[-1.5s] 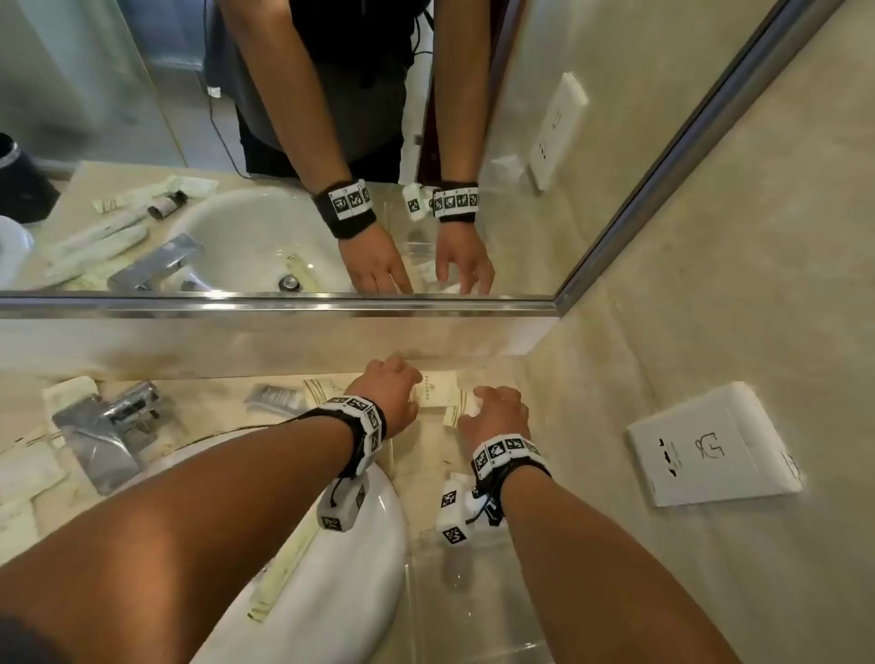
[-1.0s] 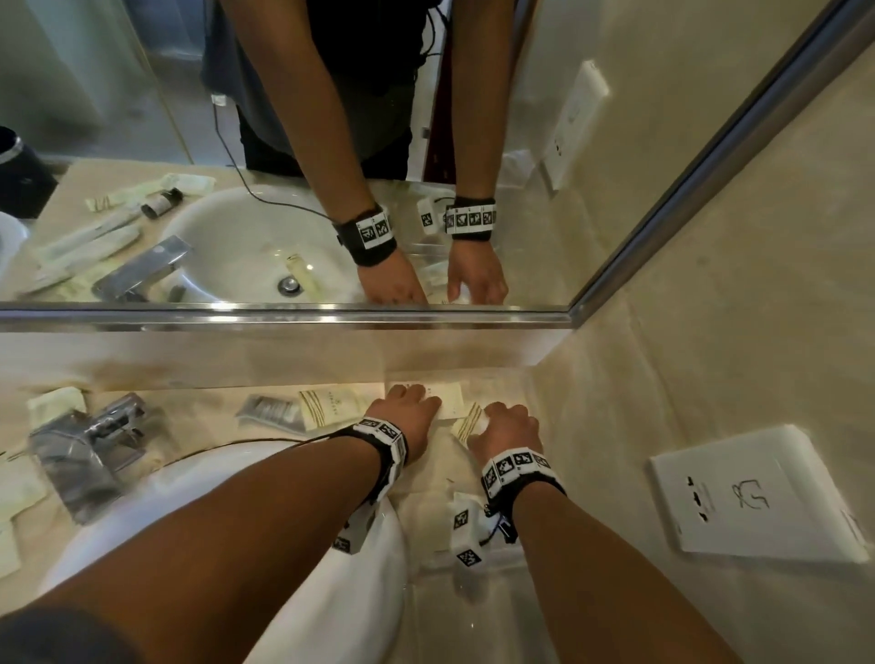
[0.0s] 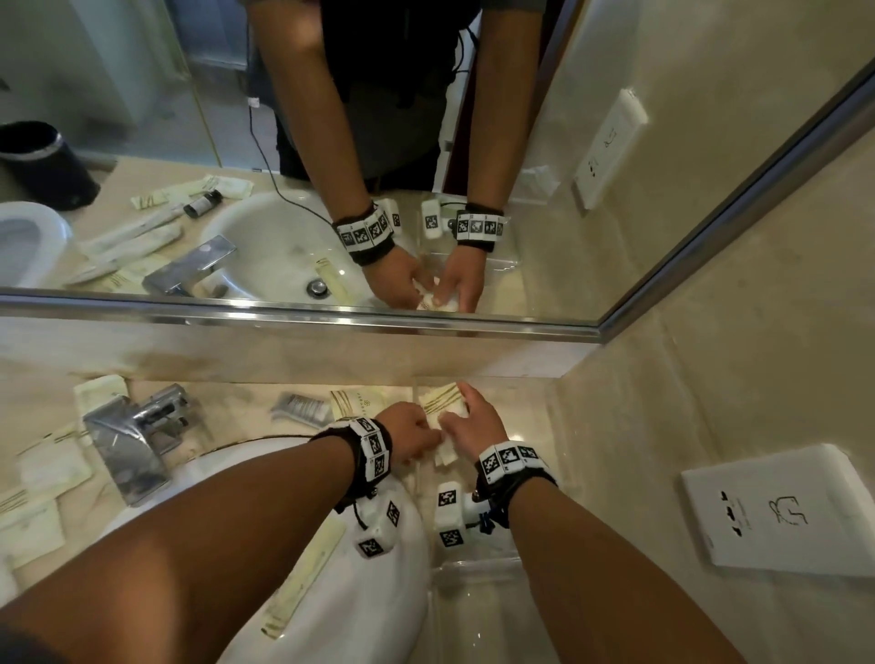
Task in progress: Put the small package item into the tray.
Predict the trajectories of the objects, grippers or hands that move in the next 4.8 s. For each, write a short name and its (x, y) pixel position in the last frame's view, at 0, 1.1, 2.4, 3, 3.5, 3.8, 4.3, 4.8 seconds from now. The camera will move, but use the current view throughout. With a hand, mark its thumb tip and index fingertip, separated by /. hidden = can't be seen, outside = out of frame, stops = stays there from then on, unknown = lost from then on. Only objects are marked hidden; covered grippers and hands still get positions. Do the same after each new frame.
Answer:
stack of cream striped packets: (443, 404) (356, 402) (454, 423) (456, 430) (450, 436) (455, 457) (480, 565) (477, 606)
left hand: (442, 437)/(432, 441) (354, 420)/(347, 407) (451, 438)/(445, 396) (449, 431)/(449, 413) (432, 445)/(436, 434) (435, 477)/(442, 476) (444, 560)/(435, 567) (431, 651)/(456, 619)
right hand: (445, 419)/(452, 384) (375, 404)/(368, 391) (464, 434)/(467, 409) (470, 434)/(468, 419) (467, 442)/(460, 428) (469, 467)/(472, 446) (511, 559)/(508, 550) (492, 599)/(501, 589)

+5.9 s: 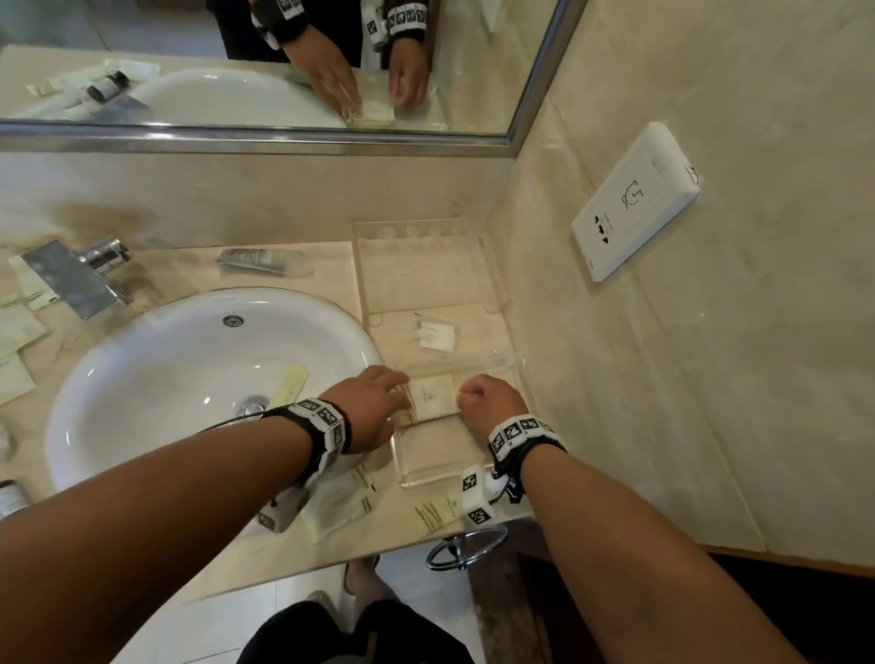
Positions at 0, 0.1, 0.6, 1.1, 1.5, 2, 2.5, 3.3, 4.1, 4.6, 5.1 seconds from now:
flat cream striped packet: (342, 501) (342, 501) (342, 501) (342, 501) (341, 510) (345, 422) (410, 339) (416, 343) (413, 344) (441, 345) (473, 390)
left hand: (394, 423)/(411, 404) (379, 418)/(394, 396) (309, 482)/(314, 440) (307, 518)/(305, 484) (318, 527)/(318, 486) (325, 434)/(320, 421) (386, 353)/(385, 319) (398, 337)/(397, 322) (393, 329)/(394, 340) (430, 333)/(426, 333) (442, 413)/(446, 405)
right hand: (466, 400)/(460, 400) (478, 409)/(470, 411) (351, 491)/(348, 474) (355, 513)/(345, 477) (355, 509)/(356, 484) (335, 451)/(340, 413) (431, 337)/(428, 339) (438, 335)/(442, 327) (423, 334)/(421, 327) (452, 325)/(446, 312) (499, 368)/(491, 361)

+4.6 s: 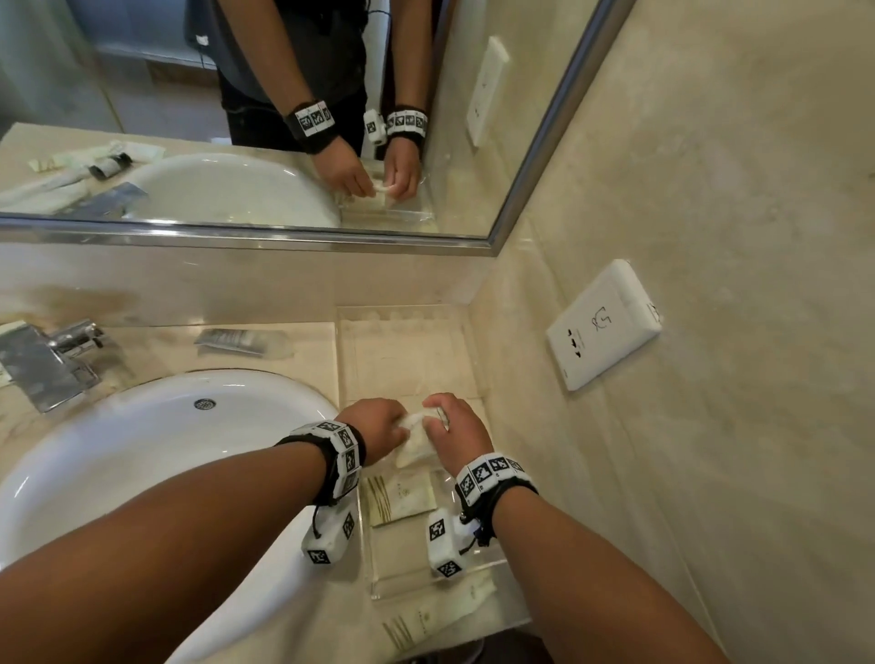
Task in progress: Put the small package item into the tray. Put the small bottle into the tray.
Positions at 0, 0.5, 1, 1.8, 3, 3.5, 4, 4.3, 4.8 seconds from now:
flat cream striped packet: (418, 435) (451, 481) (441, 486) (443, 485) hidden hidden hidden hidden hidden
left hand: (407, 429)/(403, 427) (415, 515)/(421, 503) (408, 526)/(418, 505) (401, 523)/(411, 499) (98, 463)/(111, 440) outside outside outside outside
right hand: (430, 419)/(424, 404) (476, 460)/(469, 453) (462, 467)/(473, 459) (448, 508)/(450, 486) (267, 426)/(255, 411) (100, 509)/(90, 491) outside outside outside

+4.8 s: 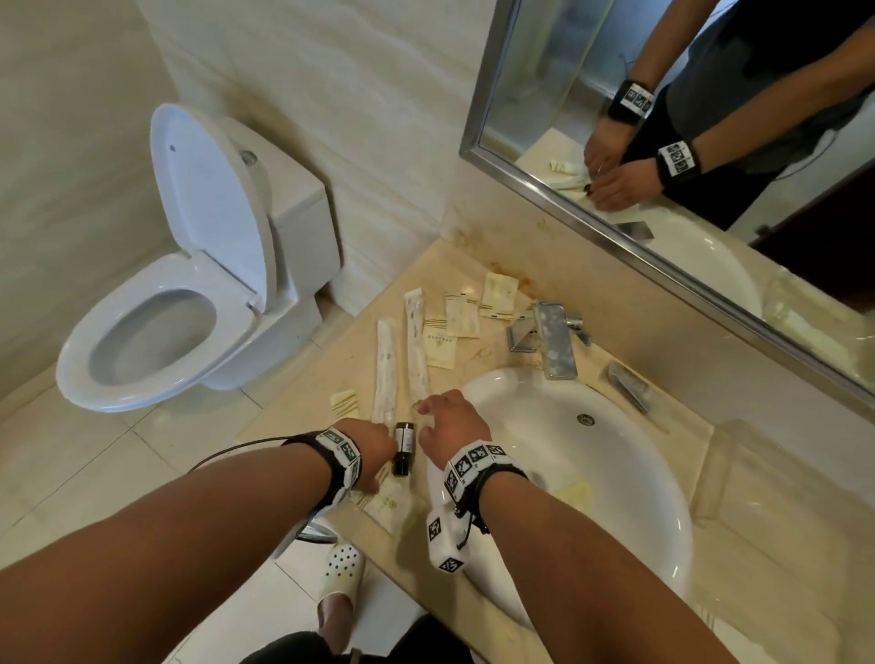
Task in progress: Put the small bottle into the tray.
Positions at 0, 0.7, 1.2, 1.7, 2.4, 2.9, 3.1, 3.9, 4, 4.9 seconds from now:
bunch of cream and white sachets: (384, 501) (407, 433) (450, 334) (461, 304) (445, 312) (481, 286) (477, 275) (448, 292) (448, 305) (460, 327)
left hand: (378, 484)/(382, 450) (402, 406)/(402, 401) (419, 319)/(427, 315) (431, 328)/(429, 315) (417, 320)/(421, 320) (433, 317)/(435, 308) (437, 299)/(440, 290) (442, 304)/(447, 260) (443, 317)/(451, 285) (451, 330)/(452, 313)
right hand: (427, 428)/(421, 410) (421, 412)/(420, 404) (457, 343)/(463, 349) (465, 315)/(471, 322) (449, 332)/(452, 336) (484, 299)/(487, 303) (487, 290)/(490, 293) (461, 318)/(459, 278) (456, 328)/(457, 297) (458, 344)/(470, 325)

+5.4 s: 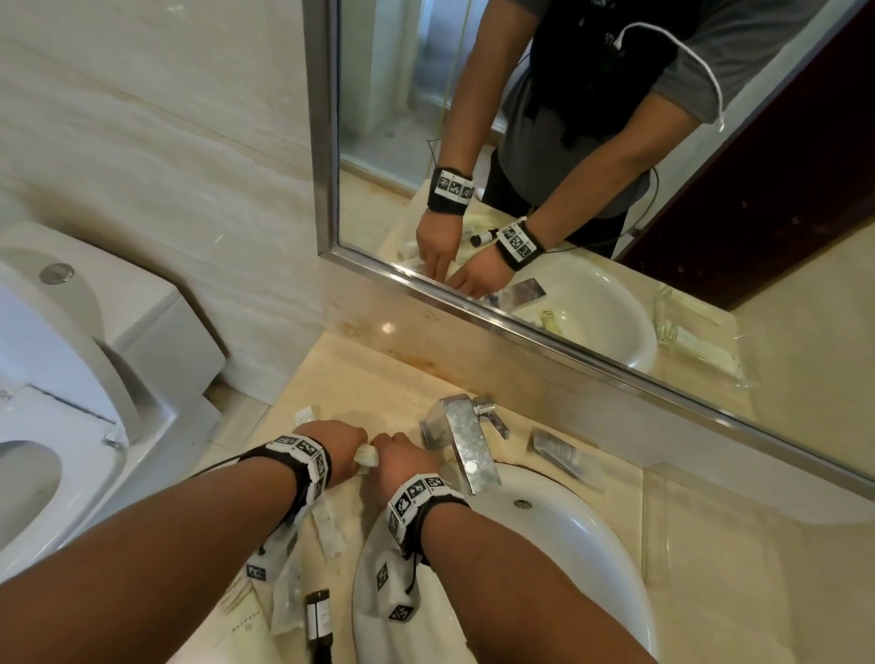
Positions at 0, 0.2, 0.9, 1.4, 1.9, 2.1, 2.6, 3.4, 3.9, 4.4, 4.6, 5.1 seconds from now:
bunch of cream and white sachets: (366, 456) (366, 449) (437, 507) (562, 646) outside outside outside outside outside outside outside outside
left hand: (360, 457)/(357, 445) (357, 448)/(357, 436) (415, 502)/(414, 493) (522, 629)/(521, 616) outside outside outside outside outside outside outside outside
right hand: (378, 468)/(380, 451) (377, 463)/(381, 440) (446, 497)/(440, 480) (553, 618)/(558, 587) outside outside outside outside outside outside outside outside

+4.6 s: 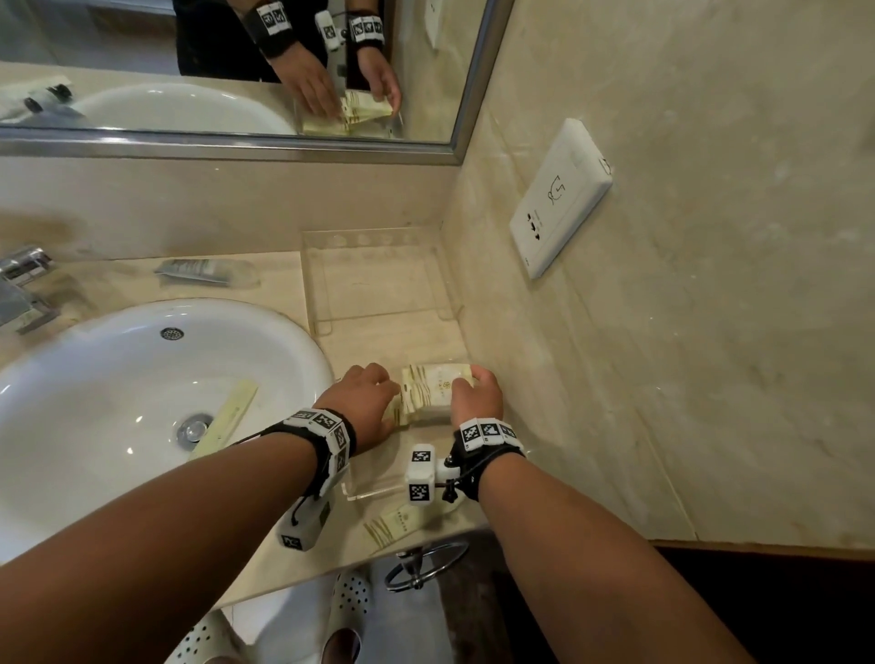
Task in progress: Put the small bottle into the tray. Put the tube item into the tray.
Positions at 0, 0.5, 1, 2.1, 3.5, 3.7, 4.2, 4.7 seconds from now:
bunch of cream and white sachets: (437, 386) (430, 396) (425, 396) (409, 400) hidden hidden (368, 403) (368, 403)
left hand: (393, 416)/(396, 387) (373, 421)/(391, 404) (366, 420)/(388, 402) (368, 405)/(381, 374) outside outside outside outside
right hand: (463, 384)/(468, 365) (453, 391)/(471, 372) (431, 421)/(431, 400) (434, 430)/(424, 374) (122, 452)/(98, 438) (106, 459)/(82, 447) (51, 476)/(32, 465) (58, 443)/(47, 427)

